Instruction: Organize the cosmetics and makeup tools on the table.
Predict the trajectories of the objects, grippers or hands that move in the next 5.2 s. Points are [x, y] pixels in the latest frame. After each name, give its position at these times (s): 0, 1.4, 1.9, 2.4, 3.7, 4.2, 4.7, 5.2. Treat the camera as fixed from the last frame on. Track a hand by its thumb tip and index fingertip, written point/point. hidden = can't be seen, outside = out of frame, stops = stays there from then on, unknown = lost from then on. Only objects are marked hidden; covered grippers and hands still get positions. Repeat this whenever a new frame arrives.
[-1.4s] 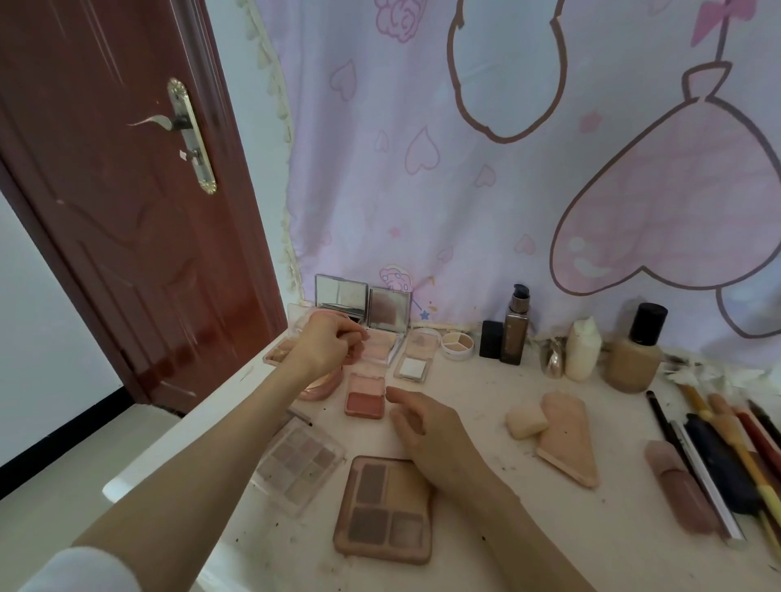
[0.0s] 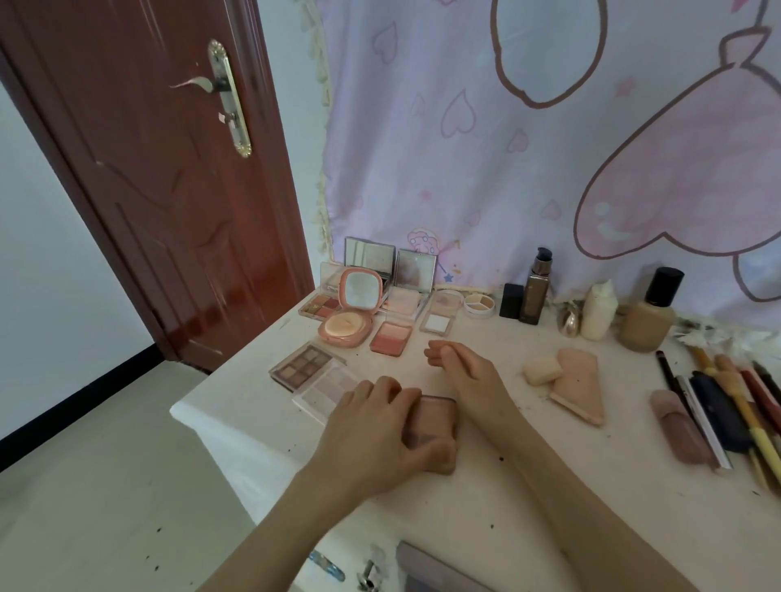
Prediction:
four-pan contour palette with clear pink lid: [426, 433] [444, 369] [447, 373] [439, 371] [434, 355] [275, 379] [272, 362] [274, 354]
dark brown nine-pan eyeshadow palette: [300, 366] [300, 366] [300, 366] [300, 366] [300, 366] [300, 366] [410, 394] [409, 396]
left hand: [451, 434]/[424, 378] [461, 402]/[448, 319] [440, 380]/[447, 326] [327, 298]/[353, 310] [369, 308]/[388, 321] [276, 313]/[290, 324] [273, 308]/[283, 314] [294, 361]/[244, 322]
right hand: [443, 347]/[425, 340] [464, 331]/[408, 348] [459, 345]/[413, 356] [456, 351]/[400, 358] [456, 336]/[407, 337] [414, 376]/[405, 352] [391, 407]/[394, 368] [393, 409]/[396, 368]

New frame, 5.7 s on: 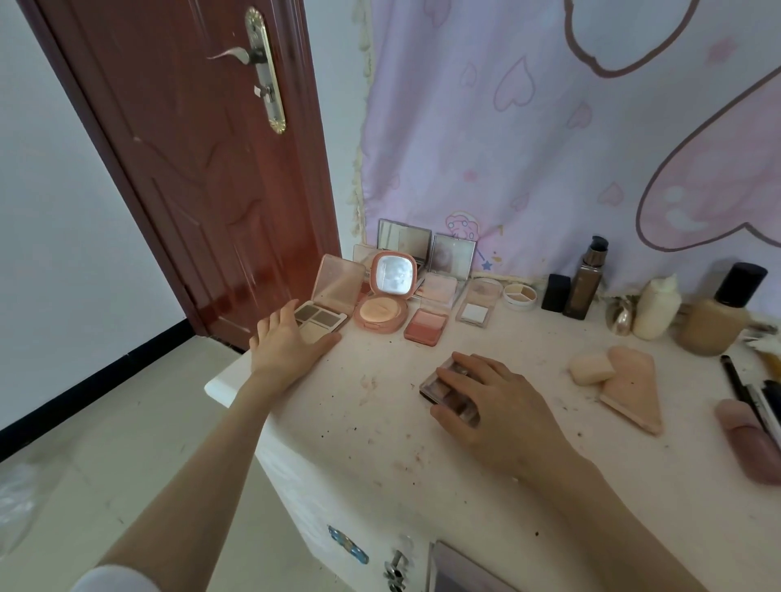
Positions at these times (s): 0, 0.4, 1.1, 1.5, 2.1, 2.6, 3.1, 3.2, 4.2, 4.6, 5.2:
dark brown nine-pan eyeshadow palette: [449, 391] [460, 389] [444, 362] [463, 363] [468, 374] [438, 378] [355, 374] [358, 371] [353, 359] [349, 358] [357, 362]
white nine-pan pastel eyeshadow palette: [558, 424] [558, 424] [558, 424] [558, 424] [558, 424] [558, 424] [558, 424] [558, 424] [558, 424] [560, 418] [562, 409]
left hand: [337, 329]/[290, 294] [378, 355]/[355, 311] [447, 373]/[436, 329] [460, 381]/[440, 323] [447, 371]/[455, 339] [398, 338]/[416, 323] [361, 299]/[381, 304] [369, 295]/[385, 289] [375, 364]/[333, 318] [404, 391]/[386, 343] [497, 415]/[510, 388]
right hand: [429, 401]/[432, 357] [442, 401]/[453, 343] [501, 347]/[488, 339] [468, 350]/[454, 330] [473, 352]/[459, 333] [448, 371]/[453, 346] [403, 406]/[404, 357] [396, 417]/[396, 362] [410, 406]/[403, 363] [491, 350]/[477, 334] [536, 388]/[557, 346]

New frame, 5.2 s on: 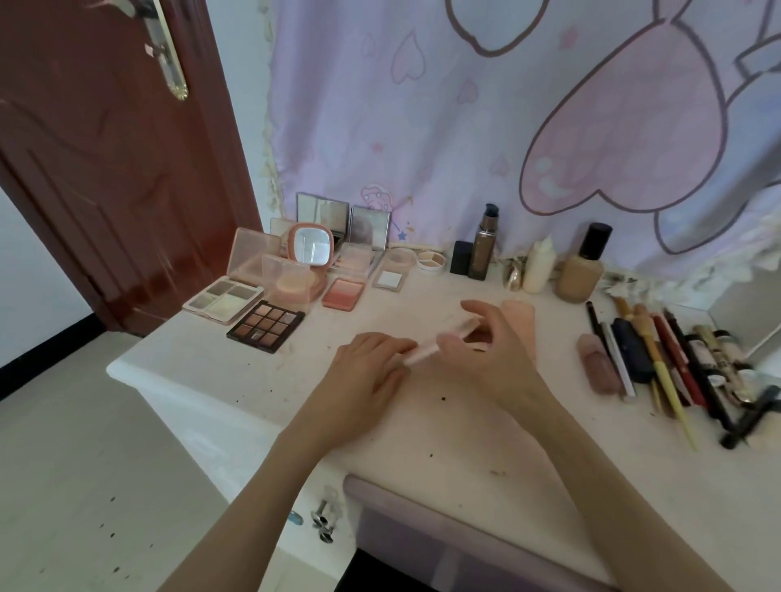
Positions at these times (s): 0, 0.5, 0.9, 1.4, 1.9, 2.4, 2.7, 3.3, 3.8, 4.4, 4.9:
white nine-pan pastel eyeshadow palette: [441, 342] [418, 345] [413, 346] [413, 348] [425, 335] [357, 364] [329, 363] [335, 354] [316, 346] [308, 344] [308, 344]
left hand: [402, 363]/[415, 339] [425, 390]/[409, 309] [419, 394]/[407, 311] [417, 392]/[394, 310] [389, 343]/[364, 300] [316, 319]/[319, 297] [304, 309]/[308, 290] [369, 382]/[301, 314] [334, 363]/[284, 311] [391, 329]/[393, 291] [483, 256]/[463, 244]
right hand: [433, 335]/[453, 299] [424, 311]/[398, 325] [412, 325]/[391, 346] [415, 327]/[393, 337] [424, 321]/[440, 301] [370, 379]/[404, 307] [369, 384]/[373, 337] [379, 381]/[356, 347] [378, 384]/[352, 351] [452, 318]/[441, 303] [469, 328]/[502, 297]

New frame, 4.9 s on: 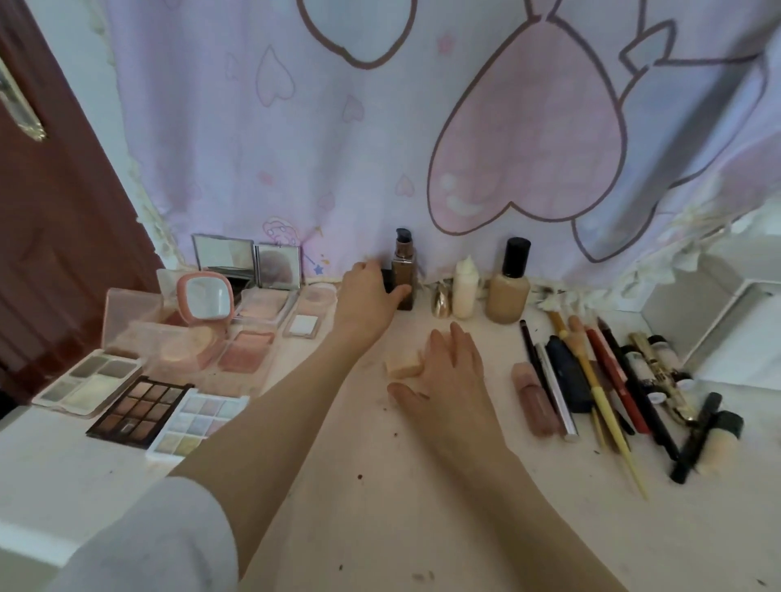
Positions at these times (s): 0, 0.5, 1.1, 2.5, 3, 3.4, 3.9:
small beige makeup sponge: [402, 363] [402, 363] [389, 348] [380, 318] [378, 322] [382, 317] [382, 317]
flat peach powder puff: [441, 362] [442, 350] [442, 351] [404, 334] [408, 340] stops
pink lip gloss tube: [533, 399] [533, 399] [533, 399] [533, 399] [533, 399] [536, 403] [507, 348]
left hand: [405, 285]/[383, 274] [408, 295]/[388, 268] [399, 340]/[383, 317] [366, 326]/[373, 305] [362, 339]/[376, 310] [541, 371]/[510, 334] [515, 350]/[500, 320]
right hand: [392, 375]/[427, 331] [438, 371]/[446, 328] [443, 359]/[454, 326] [398, 351]/[412, 320] [433, 371]/[433, 338] [580, 393]/[567, 377] [584, 346]/[576, 334]

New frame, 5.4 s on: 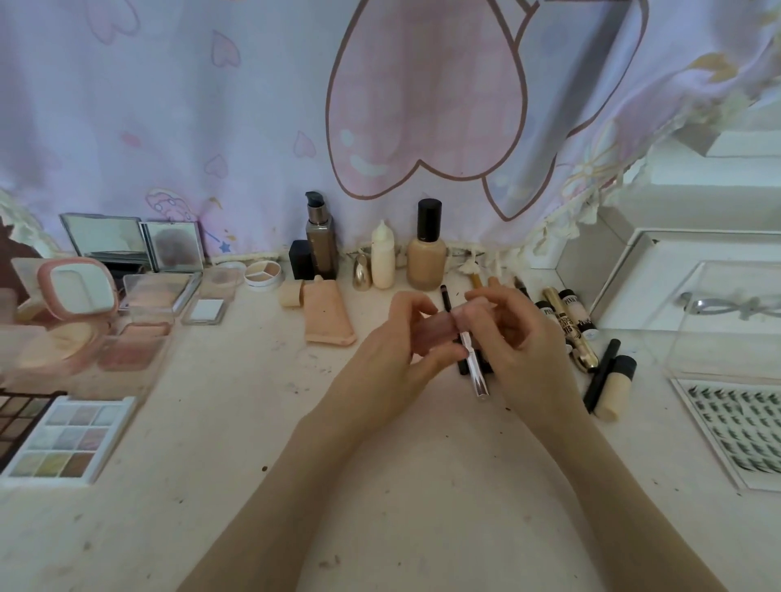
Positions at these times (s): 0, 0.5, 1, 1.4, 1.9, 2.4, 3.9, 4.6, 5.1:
pink lip gloss tube: [449, 325] [451, 329] [451, 328] [461, 325] [457, 323] [423, 338] [226, 324] [225, 334] [227, 335]
dark navy lipstick tube: [481, 361] [481, 361] [481, 361] [481, 361] [481, 361] [481, 361] [481, 361] [481, 361] [473, 343]
left hand: [460, 338]/[437, 318] [449, 337]/[437, 316] [450, 325]/[445, 324] [451, 327]/[453, 323] [456, 336]/[449, 324] [415, 360]/[414, 345] [237, 340]/[243, 322] [224, 360]/[231, 325] [317, 426]/[328, 394]
right hand: [464, 301]/[459, 300] [468, 296]/[458, 323] [463, 305]/[460, 329] [466, 309]/[467, 314] [471, 303]/[477, 288] [424, 325]/[427, 286] [330, 366]/[329, 349] [345, 391]/[353, 355] [463, 346]/[465, 337]

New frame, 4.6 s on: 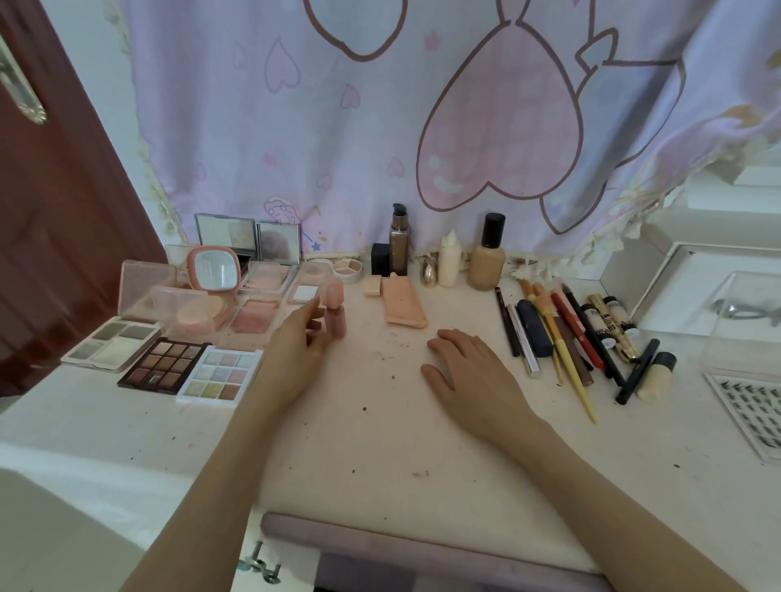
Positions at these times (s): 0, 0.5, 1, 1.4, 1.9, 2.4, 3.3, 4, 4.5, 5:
dark navy lipstick tube: [533, 328] [534, 325] [530, 319] [536, 294] [456, 359] [448, 349] [437, 331] [376, 332] [378, 318] [416, 320]
dark navy lipstick cap: hidden hidden hidden hidden hidden hidden [496, 358] [419, 333] [414, 326] [449, 328]
left hand: [325, 331]/[330, 305] [403, 383]/[409, 361] [458, 365]/[461, 331] [453, 359]/[457, 325] [437, 341]/[452, 324] [427, 336]/[453, 320] [417, 328]/[417, 312] [371, 344]/[374, 333] [372, 329]/[373, 314] [409, 331]/[413, 316]
right hand: [424, 359]/[427, 335] [522, 332]/[522, 325] [535, 327]/[549, 304] [537, 302]/[554, 307] [450, 358]/[441, 370] [435, 353]/[435, 369] [475, 357]/[474, 347] [403, 338]/[404, 326] [410, 331]/[412, 315] [447, 332]/[449, 321]

